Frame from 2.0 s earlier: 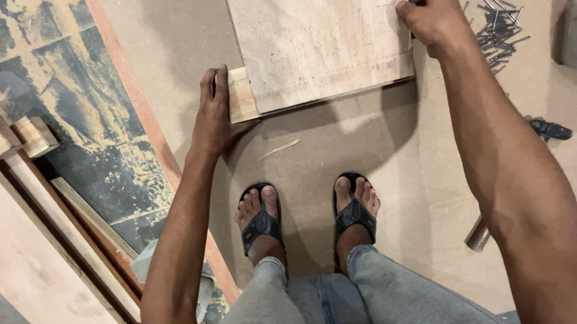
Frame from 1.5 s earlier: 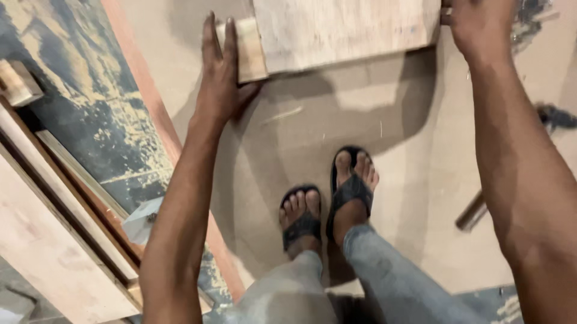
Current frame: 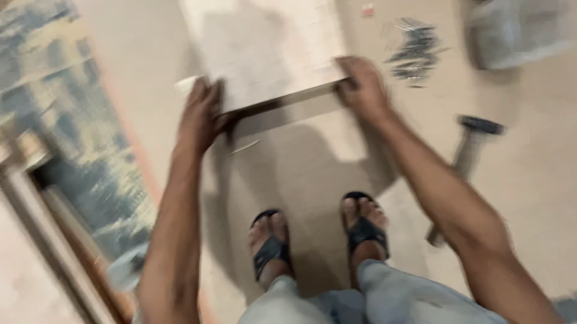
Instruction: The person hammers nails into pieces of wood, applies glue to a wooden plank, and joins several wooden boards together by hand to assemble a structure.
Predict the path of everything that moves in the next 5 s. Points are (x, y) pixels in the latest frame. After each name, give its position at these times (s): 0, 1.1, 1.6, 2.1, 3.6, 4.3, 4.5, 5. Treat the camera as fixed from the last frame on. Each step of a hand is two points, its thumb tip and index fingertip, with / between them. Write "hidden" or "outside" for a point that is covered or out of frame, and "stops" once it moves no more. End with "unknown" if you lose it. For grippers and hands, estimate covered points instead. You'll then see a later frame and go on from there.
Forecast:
wide plywood board: (269, 50) (261, 57) (263, 60) (265, 62) (252, 71) (273, 53) (278, 44) (295, 18)
left hand: (229, 115)/(218, 78) (220, 118)/(220, 88) (215, 120)/(220, 88) (219, 114)/(221, 86) (224, 122)/(216, 77) (227, 115)/(215, 91) (228, 120)/(218, 97) (222, 123)/(214, 99)
right hand: (342, 84)/(340, 60) (342, 82)/(338, 64) (344, 80)/(341, 64) (345, 75)/(340, 65) (340, 80)/(337, 64) (340, 82)/(340, 64) (334, 87)/(354, 59) (326, 59)/(336, 35)

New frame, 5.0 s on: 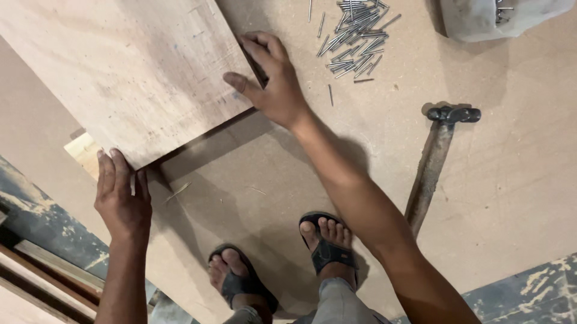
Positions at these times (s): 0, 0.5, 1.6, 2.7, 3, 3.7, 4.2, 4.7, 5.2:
wide plywood board: (131, 67) (161, 86) (33, 224) (33, 224) (33, 224) (183, 105) (204, 85) (150, 66) (150, 66)
short pale wooden plank: (83, 151) (83, 151) (83, 151) (83, 151) (83, 151) (135, 157) (207, 187) (170, 222) (194, 95)
small red pencil stub: hidden hidden (106, 194) hidden hidden hidden hidden (296, 86) (296, 86)
left hand: (140, 169)/(117, 150) (146, 157)/(125, 136) (236, 142)/(199, 125) (197, 165)/(152, 142) (177, 147)/(146, 129) (163, 171)/(106, 133) (169, 242)/(127, 212) (97, 216)/(86, 185) (122, 45)/(120, 18)
right hand: (226, 80)/(235, 39) outside (137, 172)/(134, 171) unknown

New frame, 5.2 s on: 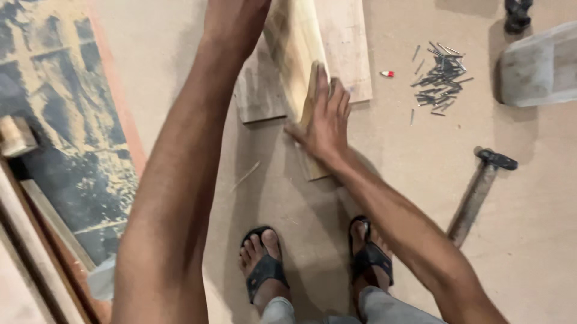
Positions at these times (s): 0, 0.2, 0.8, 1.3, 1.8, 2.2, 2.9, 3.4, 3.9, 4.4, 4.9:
short pale wooden plank: (298, 63) (296, 50) (284, 61) stops
flat brown slab: hidden hidden hidden outside (405, 6) outside outside stops
yellow glue tub: hidden hidden hidden hidden hidden (395, 28) (383, 26) stops
left hand: (252, 11)/outside (255, 48)/(262, 11) (277, 81)/(270, 50) (272, 75)/(267, 48) (349, 31)/(360, 29) (357, 44)/(356, 40) (276, 125)/(263, 91) (260, 114)/(258, 89) (257, 106)/(254, 82) (258, 108)/(254, 80) (266, 98)/(264, 73)
right hand: (287, 129)/(325, 67) (287, 106)/(322, 45) unknown

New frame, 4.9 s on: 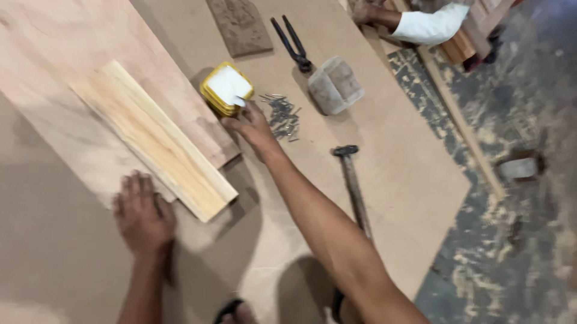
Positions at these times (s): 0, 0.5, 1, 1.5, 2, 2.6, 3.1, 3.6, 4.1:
left hand: (161, 195)/(148, 176) (162, 204)/(150, 187) (171, 214)/(156, 195) (168, 216)/(153, 196) (172, 216)/(154, 194) (170, 218)/(154, 198) (172, 219)/(157, 201) (173, 218)/(158, 199) (175, 215)/(159, 196)
right hand: (228, 120)/(240, 96) (202, 142)/(201, 111) (153, 164)/(129, 138) (150, 162)/(128, 139) (183, 205)/(162, 175) (222, 252)/(205, 217) (232, 157)/(234, 114) (232, 128)/(243, 98) (252, 142)/(246, 121)

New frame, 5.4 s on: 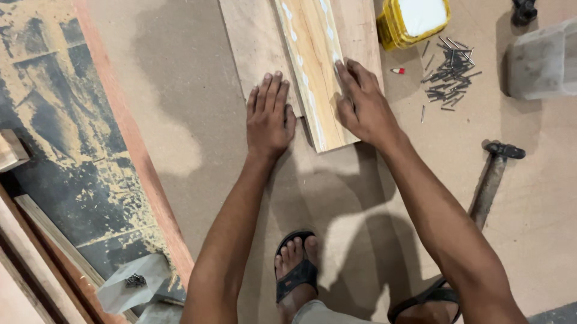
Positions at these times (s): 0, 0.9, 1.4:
right hand: (343, 101)/(341, 62) (379, 148)/(388, 109) (388, 57)/(436, 10)

